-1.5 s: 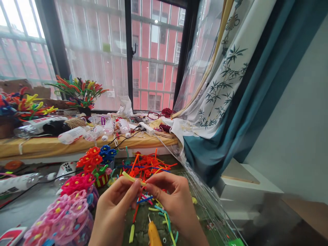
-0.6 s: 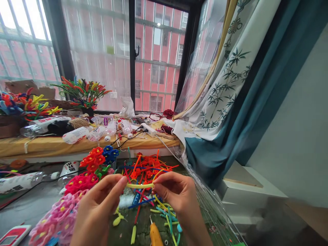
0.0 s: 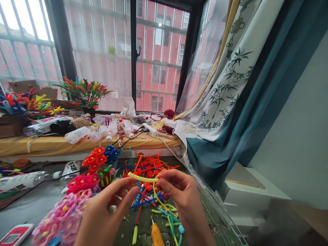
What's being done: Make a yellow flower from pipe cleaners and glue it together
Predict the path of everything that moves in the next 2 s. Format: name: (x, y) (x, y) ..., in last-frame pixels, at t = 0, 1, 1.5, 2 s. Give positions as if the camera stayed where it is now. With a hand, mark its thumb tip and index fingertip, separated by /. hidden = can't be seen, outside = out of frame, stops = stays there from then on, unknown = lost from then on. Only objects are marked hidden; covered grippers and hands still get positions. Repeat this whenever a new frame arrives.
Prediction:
yellow pipe cleaner piece: (143, 179) (129, 214) (138, 217) (139, 197)
right hand: (157, 181)/(158, 179) (155, 189)/(145, 198) (154, 197)/(147, 205) (153, 196)/(145, 185)

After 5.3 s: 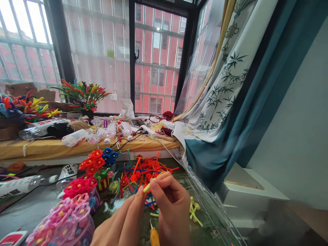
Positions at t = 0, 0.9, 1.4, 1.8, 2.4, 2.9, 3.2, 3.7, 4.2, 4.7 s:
yellow pipe cleaner piece: (147, 188) (139, 189) (145, 200) (137, 202) (134, 219) (125, 238) stops
yellow pipe cleaner piece: hidden hidden hidden hidden hidden hidden hidden (164, 196) (148, 193) (142, 185)
right hand: (151, 182)/(155, 193) (168, 170)/(168, 181) (135, 207)/(137, 204) (137, 204)/(136, 207) (165, 206)/(165, 210) (161, 211)/(162, 206) (163, 208)/(165, 202) (165, 204)/(168, 199) (150, 193)/(153, 195) (144, 197)/(147, 186)

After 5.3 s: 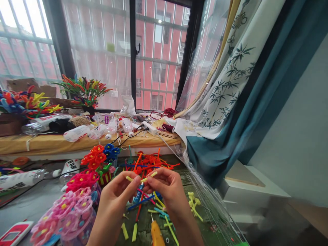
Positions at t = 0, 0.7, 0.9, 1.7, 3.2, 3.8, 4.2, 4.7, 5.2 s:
yellow pipe cleaner piece: (142, 180) (151, 173) (142, 179) (139, 183) (146, 186) (144, 187) (143, 189) (143, 190) (144, 186)
left hand: (141, 177)/(138, 183) (136, 179)/(136, 183) (142, 182)/(140, 178) (134, 179)/(136, 192) (146, 190)/(142, 202) (144, 188)/(139, 205) (142, 191)/(137, 207) (143, 191)/(135, 205) (144, 182)/(141, 187)
right hand: (147, 178)/(148, 179) (157, 169)/(159, 171) (148, 174)/(149, 177) (144, 179)/(142, 186) (146, 189)/(144, 190) (146, 186)/(143, 191) (143, 187)/(140, 190) (141, 191)/(143, 193) (144, 178)/(147, 186)

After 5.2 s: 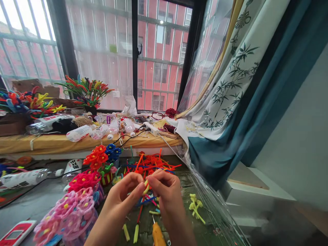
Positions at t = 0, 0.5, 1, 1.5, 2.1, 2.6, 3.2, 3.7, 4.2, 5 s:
yellow pipe cleaner piece: (146, 187) (147, 180) (149, 180) (150, 178) (148, 178) (148, 179) (156, 188) (166, 182) (165, 184) (165, 186)
straight yellow-green pipe cleaner stem: (154, 213) (154, 213) (154, 213) (154, 213) (154, 213) (154, 213) (154, 213) (154, 213) (154, 213) (153, 190)
left hand: (147, 183)/(143, 188) (146, 192)/(148, 183) (144, 193)/(147, 181) (137, 194)/(144, 182) (134, 196)/(144, 184) (143, 186)/(142, 189) (151, 190)/(152, 195) (153, 211)/(151, 207) (153, 210)/(151, 204) (147, 191)/(145, 192)
right hand: (147, 179)/(149, 187) (148, 177)/(150, 185) (152, 176)/(153, 184) (155, 173)/(155, 180) (153, 173)/(152, 180) (158, 170)/(152, 177) (157, 188)/(160, 202) (169, 182)/(171, 196) (167, 183)/(169, 197) (167, 185)/(167, 198)

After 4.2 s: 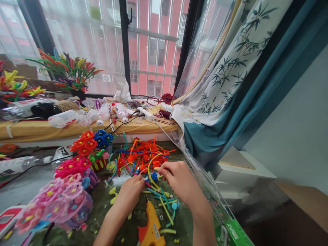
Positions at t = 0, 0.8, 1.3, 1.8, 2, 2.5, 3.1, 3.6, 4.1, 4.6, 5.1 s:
yellow pipe cleaner piece: (157, 169) (157, 171) (156, 154) (147, 156) (147, 156) (140, 163) (130, 163) (128, 164) (127, 165) (126, 172) (132, 178)
folded yellow pipe cleaner piece: (130, 215) (130, 215) (130, 215) (130, 215) (130, 215) (130, 215) (130, 215) (130, 215) (131, 197) (133, 175) (134, 179)
straight yellow-green pipe cleaner stem: (147, 192) (144, 174) (143, 162) (137, 163) (137, 164) (130, 168) (116, 167) (113, 169) (113, 170) (123, 168) hidden
left hand: (146, 192)/(144, 186) (139, 176)/(138, 176) (134, 167)/(134, 171) (130, 169)/(132, 174) (130, 170)/(131, 175) (133, 168)/(134, 173) (123, 165)/(122, 166) (120, 165)/(119, 167) (120, 165)/(120, 167) (121, 170)/(123, 174) (128, 174)/(131, 179)
right hand: (158, 168)/(161, 181) (159, 170)/(159, 182) (155, 156)/(152, 168) (146, 159)/(142, 170) (146, 160)/(144, 173) (144, 167)/(137, 174) (133, 172)/(133, 183) (131, 210)/(131, 203) (129, 208)/(125, 204) (130, 172)/(136, 177) (133, 177)/(138, 178)

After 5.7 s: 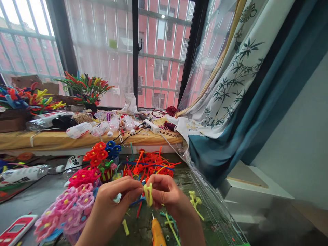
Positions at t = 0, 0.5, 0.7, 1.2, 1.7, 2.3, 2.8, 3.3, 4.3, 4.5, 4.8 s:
yellow pipe cleaner piece: (126, 228) (126, 228) (126, 228) (126, 228) (130, 204) (134, 188) (147, 176) (143, 182) (146, 176) (147, 175) (143, 175)
yellow pipe cleaner piece: (146, 193) (146, 192) (146, 193) (141, 182) (132, 177) (134, 178) (140, 186) (127, 179) (119, 184) (119, 180) (131, 181)
folded yellow pipe cleaner piece: (151, 194) (149, 193) (149, 193) (143, 182) (135, 175) (135, 177) (143, 186) (129, 177) (121, 183) (121, 177) (132, 180)
straight yellow-green pipe cleaner stem: hidden hidden hidden (132, 179) (127, 179) (121, 179) hidden hidden (112, 182) (112, 178) (125, 181)
left hand: (143, 188)/(145, 196) (144, 185)/(144, 193) (145, 186)/(145, 195) (137, 181)/(137, 182) (128, 177)/(127, 177) (129, 179)/(128, 179) (137, 183)/(137, 188) (125, 177)/(126, 180) (131, 178)/(127, 180) (122, 180)/(120, 179) (132, 185)/(133, 181)
right hand: (150, 192)/(148, 193) (148, 190)/(147, 192) (147, 189)/(147, 193) (141, 183)/(140, 191) (129, 228)/(125, 222) (137, 194)/(134, 196) (142, 182)/(144, 184) (141, 182)/(143, 185) (145, 179)/(145, 183) (145, 176)/(147, 181) (143, 177)/(144, 180)

